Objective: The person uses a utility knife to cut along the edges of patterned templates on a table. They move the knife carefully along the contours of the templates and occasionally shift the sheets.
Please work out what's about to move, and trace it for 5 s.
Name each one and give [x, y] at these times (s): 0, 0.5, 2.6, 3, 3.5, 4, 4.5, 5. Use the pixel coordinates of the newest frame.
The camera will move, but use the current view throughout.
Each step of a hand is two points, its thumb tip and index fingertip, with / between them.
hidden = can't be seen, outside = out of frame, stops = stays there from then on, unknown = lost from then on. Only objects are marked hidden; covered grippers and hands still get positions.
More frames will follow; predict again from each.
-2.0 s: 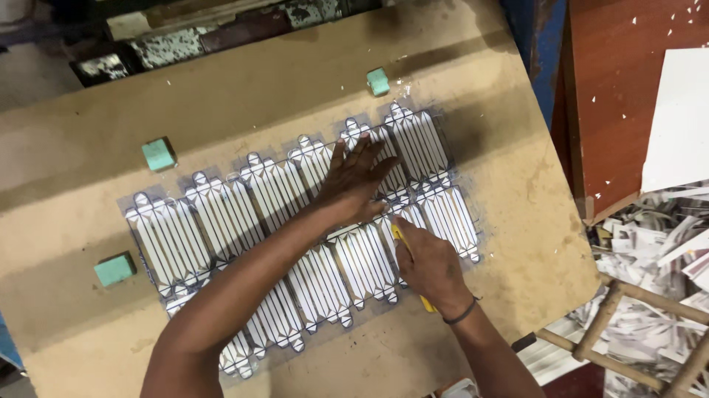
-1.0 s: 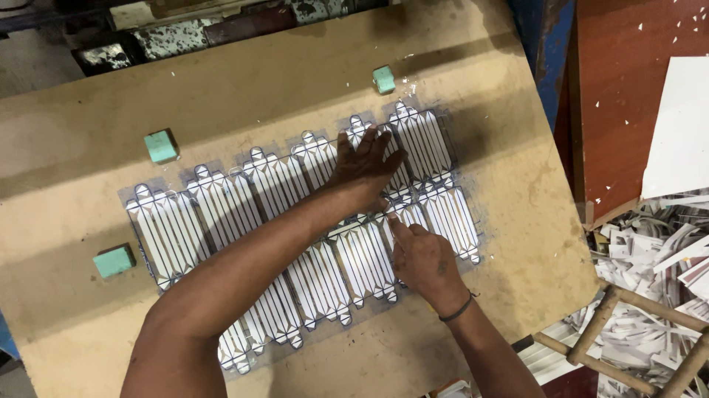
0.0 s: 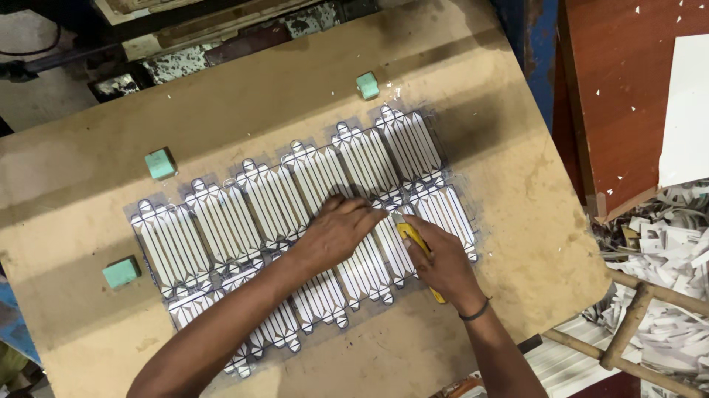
yellow utility knife: [421, 256] [425, 253] [629, 219] [648, 201] [650, 190] [660, 217] [531, 279] [415, 251]
left hand: [359, 227]/[383, 212] [364, 218]/[352, 218] unknown
right hand: [406, 241]/[406, 214] [408, 256]/[384, 226] [631, 213]/[649, 200] [652, 195]/[668, 188] [653, 183]/[664, 177] [691, 197]/[677, 186] [539, 268]/[531, 244] [409, 254]/[389, 229]

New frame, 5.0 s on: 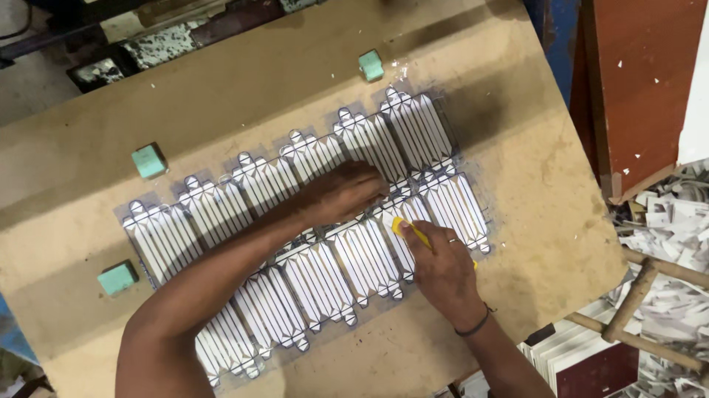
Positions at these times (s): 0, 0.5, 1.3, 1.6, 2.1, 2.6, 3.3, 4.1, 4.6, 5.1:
yellow utility knife: [430, 244] [432, 245] [447, 228] [410, 212] [403, 185] [411, 185] [406, 199] [405, 199] [406, 203] [442, 222]
left hand: [380, 202]/[384, 192] [356, 213]/[372, 204] [349, 226]/[355, 215] [358, 225]/[367, 214] [266, 284]/[261, 280] [353, 224]/[361, 209] [355, 207]/[366, 195] [349, 190]/[345, 192] [346, 202]/[361, 192] [381, 200]/[387, 144]
right hand: [423, 247]/[403, 222] [423, 254]/[401, 222] [433, 224]/[440, 194] [393, 206]/[405, 184] [392, 191]/[400, 165] [392, 177]/[398, 163] [382, 192]/[389, 180] [381, 189]/[383, 180] [383, 192]/[391, 177] [418, 224]/[396, 209]

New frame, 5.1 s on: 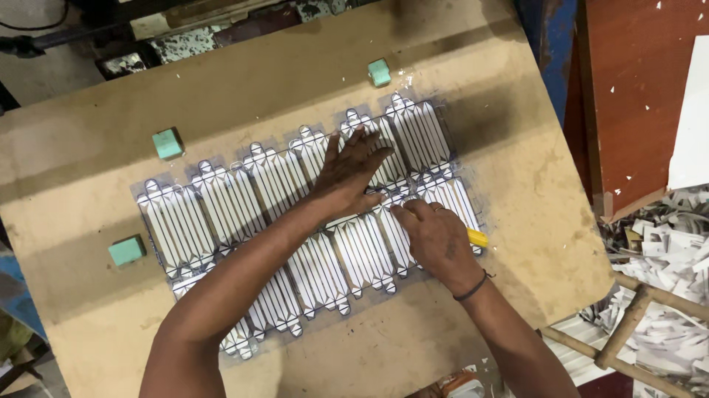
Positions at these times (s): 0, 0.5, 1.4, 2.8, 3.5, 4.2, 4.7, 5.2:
yellow utility knife: [436, 223] [441, 225] [434, 275] [417, 235] [408, 244] [410, 228] [406, 176] [399, 174]
left hand: [380, 201]/[390, 148] [379, 203]/[389, 152] [351, 217]/[371, 202] [340, 227]/[350, 208] [330, 246]/[345, 228] stops
right hand: [414, 224]/[394, 208] [415, 226]/[397, 206] [420, 271]/[407, 249] [393, 238]/[374, 219] [383, 249]/[362, 226] [384, 231]/[364, 216] [373, 205]/[367, 203] [365, 208]/[364, 207]

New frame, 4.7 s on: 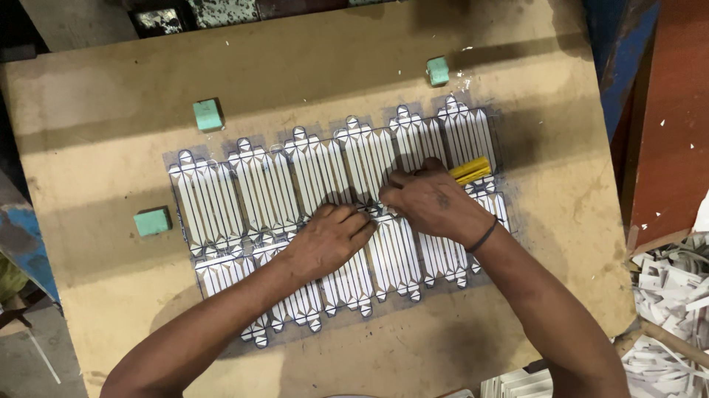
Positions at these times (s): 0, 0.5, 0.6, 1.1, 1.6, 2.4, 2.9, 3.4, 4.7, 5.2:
yellow utility knife: [443, 181] [436, 178] [437, 179] [457, 179] [455, 203] [422, 181] [532, 271] [507, 260] [404, 202] [399, 191]
left hand: [353, 243]/[371, 227] [352, 241]/[371, 227] [351, 242]/[372, 226] [372, 224]/[374, 213] [326, 207]/[320, 212] [339, 243]/[359, 229] [136, 173]/[147, 180] [220, 207]/[225, 212] [319, 247]/[327, 236] [320, 254]/[329, 238]
right hand: [403, 206]/[398, 203] [395, 207]/[394, 206] [395, 208]/[395, 205] [413, 190]/[411, 180] [407, 216]/[408, 209] [380, 213]/[382, 210] [505, 261]/[496, 244] [488, 257]/[477, 243] [360, 215]/[351, 211] [358, 219]/[351, 217]

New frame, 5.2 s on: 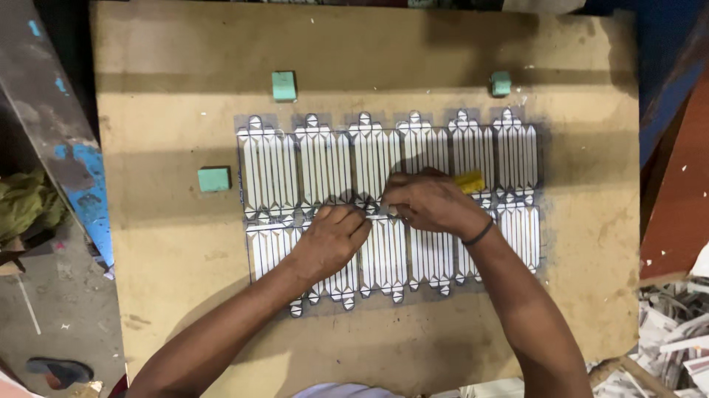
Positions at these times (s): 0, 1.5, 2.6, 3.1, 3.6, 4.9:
yellow utility knife: [441, 190] [460, 197] [431, 195] [427, 192] [428, 190] [433, 209]
left hand: [354, 238]/[365, 225] [367, 225]/[369, 221] [340, 244]/[356, 228] [341, 244]/[357, 226] [342, 245]/[356, 227] [332, 219]/[331, 224]
right hand: [396, 211]/[390, 208] [422, 199]/[415, 189] [390, 211]/[383, 210] [386, 212]/[371, 208] [387, 211]/[378, 210] [391, 203]/[386, 194]

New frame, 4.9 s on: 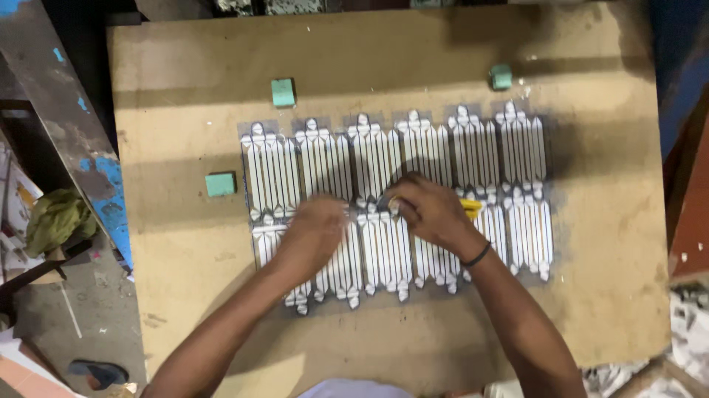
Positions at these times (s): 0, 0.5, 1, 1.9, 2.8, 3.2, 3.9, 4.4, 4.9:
yellow utility knife: [439, 207] [469, 276] [416, 204] [401, 201] [402, 189] [402, 188] [412, 189] [394, 196] [386, 190]
left hand: [338, 221]/[338, 225] [138, 235]/[140, 243] [317, 254]/[335, 235] [325, 241]/[324, 215] [321, 256]/[334, 236] [322, 255]/[334, 235] [337, 233]/[339, 229] [303, 251]/[315, 234] [309, 251]/[321, 233]
right hand: [396, 203]/[391, 194] [432, 259]/[428, 246] [374, 214]/[366, 208] [362, 216]/[347, 209] [364, 216]/[353, 214] [366, 215]/[352, 214] [373, 200]/[358, 192] [353, 218]/[340, 214] [347, 214]/[337, 211]

